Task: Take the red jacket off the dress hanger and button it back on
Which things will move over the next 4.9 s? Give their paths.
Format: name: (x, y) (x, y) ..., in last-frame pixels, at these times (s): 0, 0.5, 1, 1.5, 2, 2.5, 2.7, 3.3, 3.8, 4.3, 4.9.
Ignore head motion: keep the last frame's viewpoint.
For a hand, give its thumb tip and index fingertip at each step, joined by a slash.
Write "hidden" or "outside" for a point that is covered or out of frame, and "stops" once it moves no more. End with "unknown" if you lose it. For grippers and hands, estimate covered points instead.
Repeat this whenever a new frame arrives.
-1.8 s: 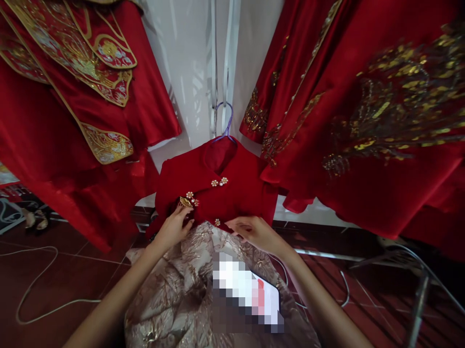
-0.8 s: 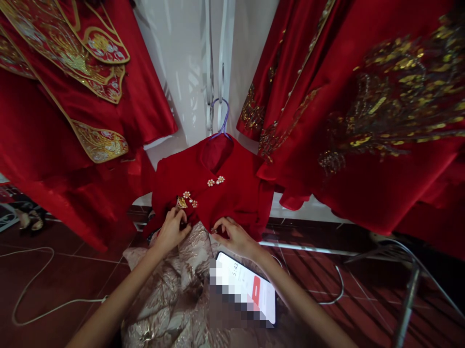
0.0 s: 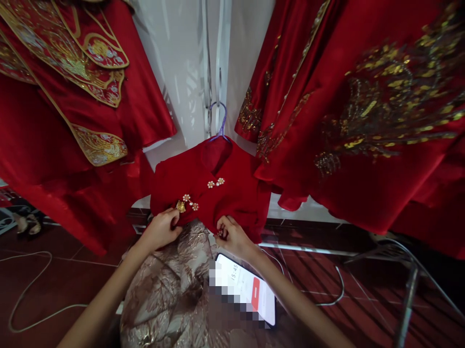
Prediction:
left hand: (177, 228)/(175, 226) (201, 235)/(206, 231) (199, 232)/(203, 232) (200, 232)/(201, 233) (203, 234)/(207, 231) (201, 230)/(202, 227) (203, 233)/(201, 230) (203, 234)/(202, 234) stops
right hand: (218, 238)/(218, 231) (216, 237)/(218, 231) (213, 228)/(212, 224) (209, 231)/(209, 227) (210, 231)/(210, 227) (214, 229)/(214, 222) (225, 222)/(224, 223) (213, 236)/(212, 230) stops

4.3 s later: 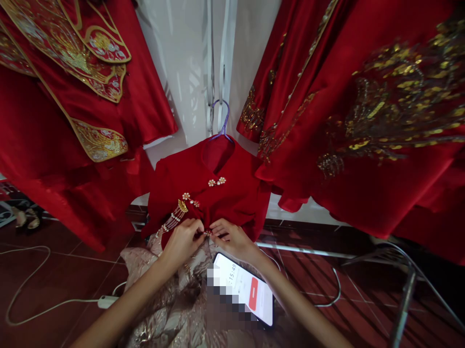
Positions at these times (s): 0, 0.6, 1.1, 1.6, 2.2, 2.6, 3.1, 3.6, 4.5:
red jacket with flower buttons: (211, 193) (211, 193) (210, 193) (211, 193) (213, 195) (217, 195) (218, 196) (215, 168) (220, 166)
left hand: (201, 235)/(203, 236) (202, 234)/(204, 234) (206, 220)/(206, 226) (195, 201)/(196, 202) (201, 203)/(198, 209) (222, 187)/(221, 182) (220, 182)/(222, 184) (186, 174)/(196, 153) (166, 164)/(166, 150)
right hand: (211, 237)/(211, 230) (212, 239)/(210, 231) (222, 243)/(223, 233) (222, 245)/(221, 236) (229, 242)/(231, 234) (233, 238)/(249, 238) (242, 198)/(241, 190) (220, 171)/(244, 166) (250, 165)/(266, 165)

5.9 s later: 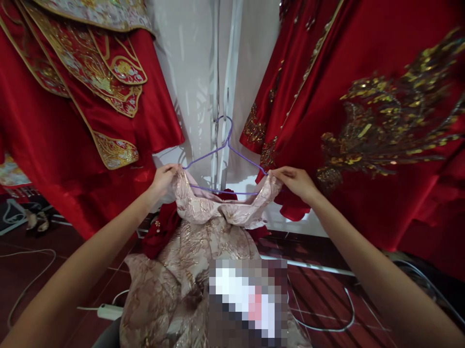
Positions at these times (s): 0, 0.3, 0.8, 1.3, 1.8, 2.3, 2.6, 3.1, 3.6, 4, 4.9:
red jacket with flower buttons: (163, 225) (163, 225) (163, 225) (163, 225) (163, 225) (163, 225) (163, 225) (163, 225) (163, 225) (163, 225) (196, 180)
champagne brocade dress: (203, 253) (202, 262) (201, 271) (202, 273) (201, 273) (205, 268) (203, 264) (202, 266) (204, 258) (206, 255) (211, 258)
left hand: (179, 169)/(180, 170) (174, 194)/(175, 196) (220, 203)/(221, 209) (218, 208)/(220, 212) (218, 208)/(221, 213) (224, 208)/(226, 214) (203, 200)/(212, 202) (171, 199)/(171, 201) (176, 177)/(174, 174) (171, 173)/(173, 165) (193, 152)/(189, 156)
right hand: (274, 173)/(272, 175) (277, 203)/(279, 207) (283, 186)/(277, 184) (292, 191)/(287, 186) (290, 190)/(286, 189) (264, 169)/(262, 170) (264, 169)/(262, 172) (263, 168)/(263, 171) (263, 167)/(262, 172) (261, 169)/(261, 174) (265, 170)/(266, 177)

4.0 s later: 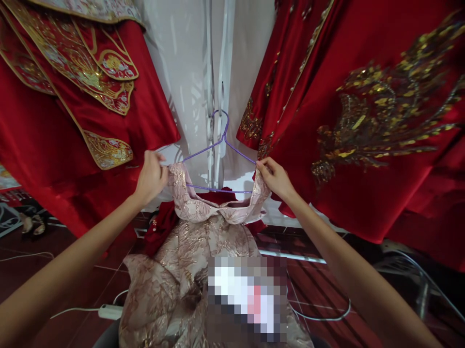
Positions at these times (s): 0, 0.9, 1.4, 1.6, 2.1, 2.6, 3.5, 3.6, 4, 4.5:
red jacket with flower buttons: (161, 224) (193, 177) (192, 178) (197, 177) (208, 179) (214, 178) (209, 196) (209, 197) (210, 203) (212, 205)
champagne brocade dress: (203, 253) (206, 257) (187, 299) stops
left hand: (166, 170)/(168, 162) (188, 148)/(184, 152) (186, 168)/(185, 168) (189, 169)/(188, 177) (186, 171)/(186, 168) (193, 175)/(188, 172) (203, 188)/(205, 181) (204, 191)/(209, 182) (202, 193)/(200, 190) (209, 194)/(207, 191)
right hand: (258, 164)/(259, 169) (262, 164)/(263, 172) (254, 175)/(265, 180) (238, 179)/(244, 176) (248, 170)/(248, 166) (241, 178)/(245, 177) (211, 185)/(212, 182) (211, 186)/(211, 182) (210, 191)/(209, 185) (214, 190)/(209, 181)

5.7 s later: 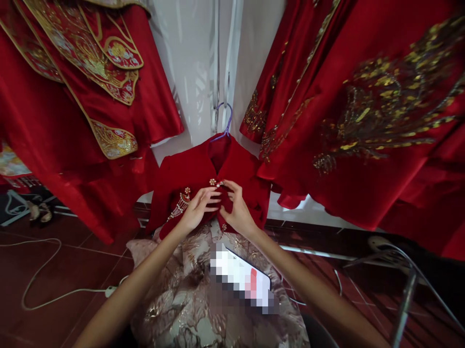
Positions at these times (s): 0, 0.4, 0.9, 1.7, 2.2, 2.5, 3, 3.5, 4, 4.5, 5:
left hand: (210, 193)/(217, 191) (204, 197)/(207, 193) (187, 199)/(184, 193) (191, 197)/(189, 192) (189, 197)/(189, 194) (186, 200)/(185, 193) (187, 224)/(187, 218) (187, 221)/(187, 216) (195, 220)/(192, 221) (200, 219)/(200, 217) (206, 226)/(204, 225)
right hand: (222, 207)/(226, 184) (236, 213)/(238, 202) (202, 204)/(198, 199) (195, 196)/(193, 193) (195, 194)/(193, 193) (197, 198)/(195, 195) (223, 218)/(217, 216) (215, 230)/(214, 224) (215, 226)/(216, 225) (217, 223)/(215, 220) (209, 220)/(207, 217)

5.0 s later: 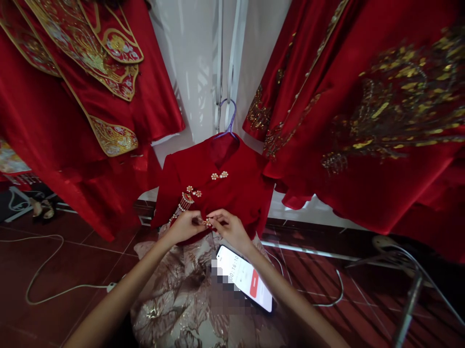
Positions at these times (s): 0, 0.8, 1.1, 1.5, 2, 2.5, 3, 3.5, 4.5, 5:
red jacket with flower buttons: (216, 189) (217, 189) (216, 189) (217, 190) (217, 188) (217, 188) (218, 188) (217, 189) (221, 193) (221, 165)
left hand: (208, 226)/(206, 226) (207, 226)/(208, 228) (204, 226)/(206, 227) (202, 224)/(201, 221) (208, 229)/(203, 225) (211, 227)/(205, 225) (215, 227)/(212, 225) (202, 194)/(201, 195) (223, 177)/(226, 179) (191, 166)/(192, 143)
right hand: (212, 221)/(209, 218) (213, 224)/(208, 220) (211, 226)/(207, 222) (226, 214)/(222, 213) (217, 223)/(214, 218) (214, 225)/(211, 220) (216, 230)/(216, 223) (220, 227)/(223, 224) (233, 185)/(235, 178) (233, 164)/(256, 159)

